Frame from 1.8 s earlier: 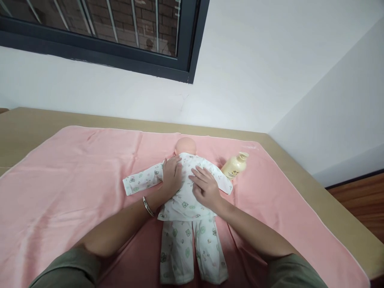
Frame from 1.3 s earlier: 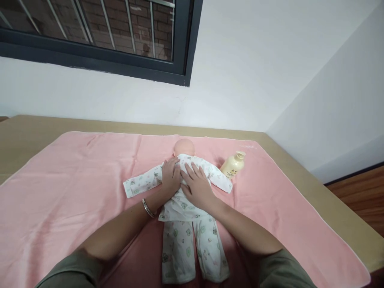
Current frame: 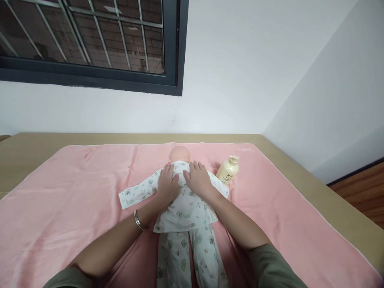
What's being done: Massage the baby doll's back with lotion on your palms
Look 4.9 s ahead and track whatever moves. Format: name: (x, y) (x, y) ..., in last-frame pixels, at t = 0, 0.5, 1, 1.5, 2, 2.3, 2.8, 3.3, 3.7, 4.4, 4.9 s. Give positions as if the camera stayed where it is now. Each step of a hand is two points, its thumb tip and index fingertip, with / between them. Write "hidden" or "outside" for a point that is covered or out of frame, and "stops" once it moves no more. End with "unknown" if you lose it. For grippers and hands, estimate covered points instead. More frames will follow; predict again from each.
right hand: (185, 171)/(189, 164) (185, 171)/(186, 164) (184, 177)/(182, 168) (182, 175)/(184, 166) (184, 168)/(188, 161) (185, 166)/(188, 160) (185, 170)/(183, 165) (184, 170)/(184, 165) (183, 172)/(182, 167) (186, 167)/(185, 161) (183, 173)/(185, 165)

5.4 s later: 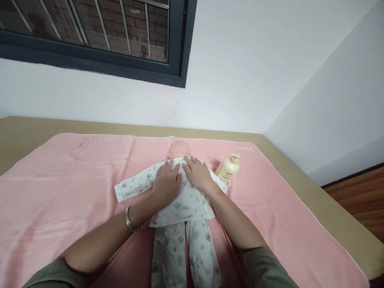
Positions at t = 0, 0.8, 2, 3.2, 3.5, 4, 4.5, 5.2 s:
left hand: (178, 173)/(179, 164) (176, 166)/(178, 160) (176, 170)/(178, 161) (177, 170)/(179, 163) (173, 167)/(174, 160) (167, 169)/(169, 160) (167, 169)/(172, 163) (170, 170)/(173, 164)
right hand: (183, 164)/(184, 158) (182, 171)/(179, 164) (183, 168)/(184, 161) (183, 164)/(187, 156) (180, 175)/(181, 160) (175, 177)/(174, 164) (176, 176)/(175, 163) (177, 215)/(171, 194)

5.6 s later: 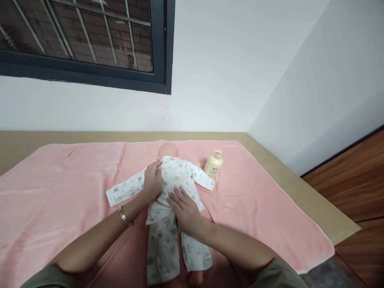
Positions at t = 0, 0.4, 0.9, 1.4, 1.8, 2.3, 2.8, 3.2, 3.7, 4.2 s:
left hand: (160, 168)/(164, 162) (186, 156)/(189, 154) (204, 148)/(211, 150) (206, 157)/(212, 158) (176, 152)/(191, 154) (163, 152)/(183, 152) (162, 160)/(175, 157) (169, 169)/(169, 163) (162, 170)/(161, 159) (161, 173)/(160, 161)
right hand: (178, 207)/(166, 200) (177, 214)/(168, 206) (219, 151)/(217, 143) (211, 155)/(210, 147) (164, 200)/(171, 173) (156, 198)/(162, 169) (161, 202)/(163, 174) (169, 173)/(169, 161) (175, 180)/(168, 173) (171, 180)/(165, 176)

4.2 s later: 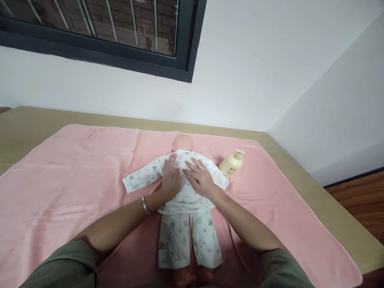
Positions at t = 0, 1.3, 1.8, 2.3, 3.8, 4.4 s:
left hand: (177, 167)/(176, 154) (183, 161)/(184, 155) (187, 162)/(183, 153) (186, 165)/(186, 156) (185, 164)/(186, 156) (183, 161)/(183, 154)
right hand: (186, 175)/(180, 170) (195, 159)/(191, 155) (195, 153)/(195, 152) (188, 158)/(188, 153) (191, 155)/(191, 151) (189, 155)/(191, 149)

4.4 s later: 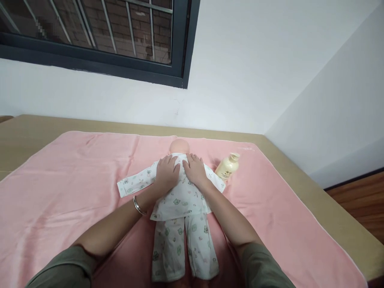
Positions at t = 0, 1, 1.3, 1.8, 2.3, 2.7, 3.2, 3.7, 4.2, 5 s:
right hand: (184, 159)/(187, 153) (182, 165)/(181, 158) (182, 169)/(180, 162) (183, 167)/(183, 163) (186, 161)/(187, 156) (182, 163)/(183, 158) (186, 160)/(183, 160) (184, 162)/(184, 156) (184, 163)/(188, 157) (182, 164)/(181, 152)

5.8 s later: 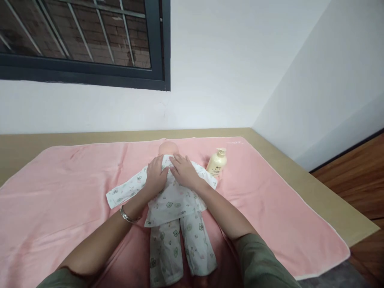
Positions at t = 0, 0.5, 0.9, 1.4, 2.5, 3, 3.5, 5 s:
left hand: (165, 166)/(164, 155) (206, 145)/(214, 147) (203, 154)/(214, 160) (169, 153)/(191, 158) unknown
right hand: (173, 166)/(170, 157) (226, 155)/(218, 149) (224, 156)/(219, 153) (171, 167)/(169, 153) (156, 197)/(148, 171) (146, 210)/(147, 171) (143, 217)/(139, 182) (170, 176)/(167, 165)

